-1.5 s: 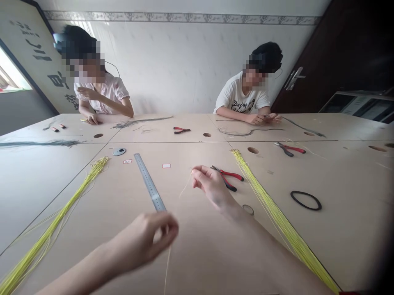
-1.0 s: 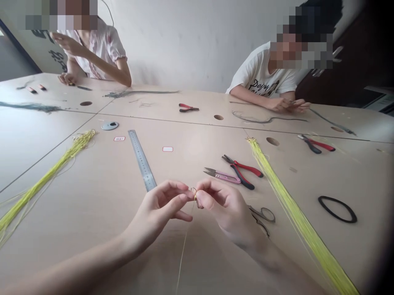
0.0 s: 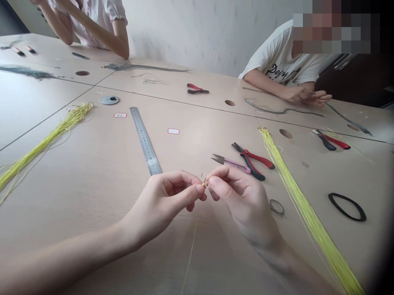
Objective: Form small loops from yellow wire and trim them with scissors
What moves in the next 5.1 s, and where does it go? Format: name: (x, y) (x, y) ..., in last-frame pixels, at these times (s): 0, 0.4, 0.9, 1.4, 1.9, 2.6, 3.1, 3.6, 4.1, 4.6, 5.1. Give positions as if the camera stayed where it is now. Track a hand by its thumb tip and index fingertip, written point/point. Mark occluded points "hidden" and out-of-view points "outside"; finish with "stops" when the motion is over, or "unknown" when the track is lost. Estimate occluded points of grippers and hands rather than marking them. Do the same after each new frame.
left hand: (207, 186)/(207, 200) (206, 188)/(202, 202) (205, 192)/(200, 203) (202, 186)/(196, 202) (203, 186)/(196, 201) (202, 188)/(195, 202) (199, 193)/(195, 204) (202, 192)/(201, 203) (201, 191)/(196, 202) (202, 191)/(194, 202) (201, 189)/(193, 201)
right hand: (210, 177)/(209, 189) (205, 183)/(203, 190) (209, 186)/(205, 198) (208, 185)/(208, 188) (207, 183)/(206, 188) (213, 186)/(210, 195) (206, 188)/(203, 197) (209, 186)/(205, 196) (209, 188)/(205, 198) (205, 188)/(201, 195) (204, 186)/(203, 196)

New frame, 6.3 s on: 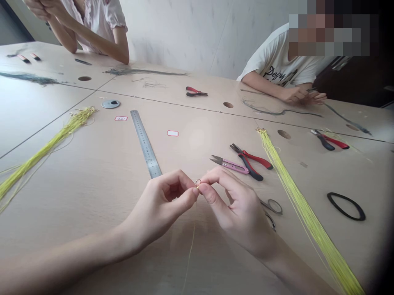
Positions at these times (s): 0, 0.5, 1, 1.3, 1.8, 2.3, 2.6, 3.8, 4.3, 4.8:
thin yellow wire with hook end: (198, 188) (197, 189) (197, 186) (198, 187) (199, 188) (193, 182) (193, 188) (181, 187) (186, 194) (188, 193)
red and black pliers: (248, 160) (248, 160) (248, 160) (248, 160) (248, 160) (248, 160) (256, 155) hidden hidden hidden
left hand: (198, 189)/(192, 201) (202, 189)/(196, 201) (199, 185)/(196, 198) (201, 186)/(196, 200) (201, 188)/(195, 202) (197, 180)/(190, 197) (199, 183)/(191, 201) (189, 178)/(174, 190) (190, 187)/(174, 203) (192, 190)/(180, 205)
right hand: (201, 184)/(200, 194) (203, 186)/(203, 196) (210, 184)/(206, 193) (204, 187)/(201, 193) (211, 183)/(208, 190) (247, 161)/(247, 159) (251, 162)/(257, 160) (236, 165)/(234, 152) (221, 190)/(224, 193) (217, 191)/(216, 192)

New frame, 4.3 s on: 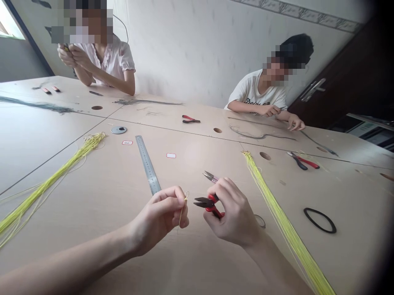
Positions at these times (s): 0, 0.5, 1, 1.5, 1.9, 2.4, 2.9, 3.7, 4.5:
thin yellow wire with hook end: (184, 204) (186, 204) (185, 203) (186, 203) (187, 203) (186, 203) (188, 199) (187, 197) (192, 201)
red and black pliers: (209, 204) (205, 202) (203, 202) (204, 204) (204, 204) (204, 204) (204, 201) (240, 170) (239, 178)
left hand: (187, 199)/(176, 211) (188, 202)/(180, 213) (187, 201)/(179, 212) (188, 203)/(179, 214) (189, 202)/(179, 214) (189, 200)/(180, 211) (189, 195)/(183, 208) (189, 192)/(180, 207) (193, 199)/(187, 212)
right hand: (211, 203)/(213, 205) (208, 205)/(207, 205) (208, 204)/(206, 205) (207, 203)/(209, 209) (206, 201)/(209, 210) (207, 202)/(208, 211) (208, 200)/(209, 209) (234, 171)/(239, 170) (206, 192)/(198, 190)

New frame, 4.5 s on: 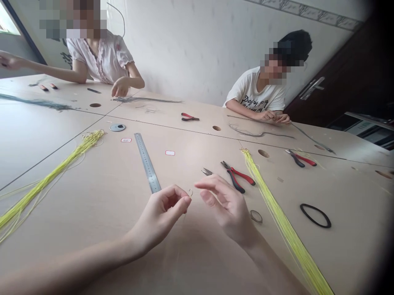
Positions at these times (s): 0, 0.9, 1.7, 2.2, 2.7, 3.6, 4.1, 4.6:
thin yellow wire with hook end: (189, 198) (190, 202) (192, 201) (190, 199) (191, 200) (157, 175) (145, 208) (137, 238)
steel ruler: (147, 163) (147, 163) (147, 163) (147, 163) (147, 163) (163, 188) (159, 209) (161, 256)
left hand: (190, 195)/(184, 209) (192, 201)/(187, 214) (194, 200)/(194, 212) (190, 197)/(190, 209) (192, 200)/(192, 209) (166, 165)/(166, 162) (158, 160)/(159, 157) (151, 173)/(154, 169)
right hand: (203, 188)/(196, 187) (195, 203)/(194, 212) (197, 199)/(198, 213) (199, 199)/(196, 201) (196, 199)/(196, 208) (168, 228)/(162, 208) (165, 270)/(151, 256) (164, 284)/(167, 275)

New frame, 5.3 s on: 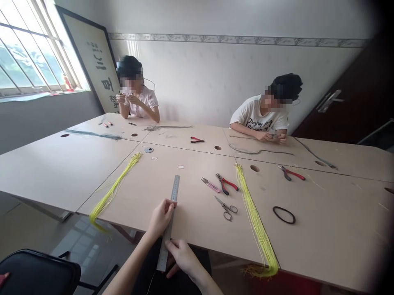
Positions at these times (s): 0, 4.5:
thin yellow wire with hook end: (169, 223) (197, 149)
left hand: (175, 202)/(176, 200) (191, 151)/(194, 155)

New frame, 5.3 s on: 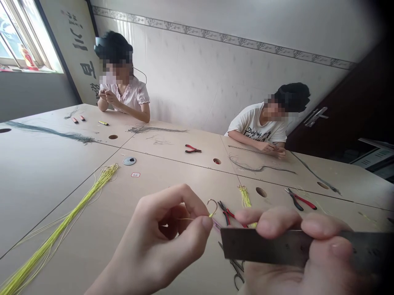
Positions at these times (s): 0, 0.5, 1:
left hand: (204, 213)/(195, 242) (213, 215)/(199, 244) (216, 216)/(195, 245)
right hand: (330, 230)/(305, 234) (289, 231)/(311, 223) (278, 240)/(304, 224)

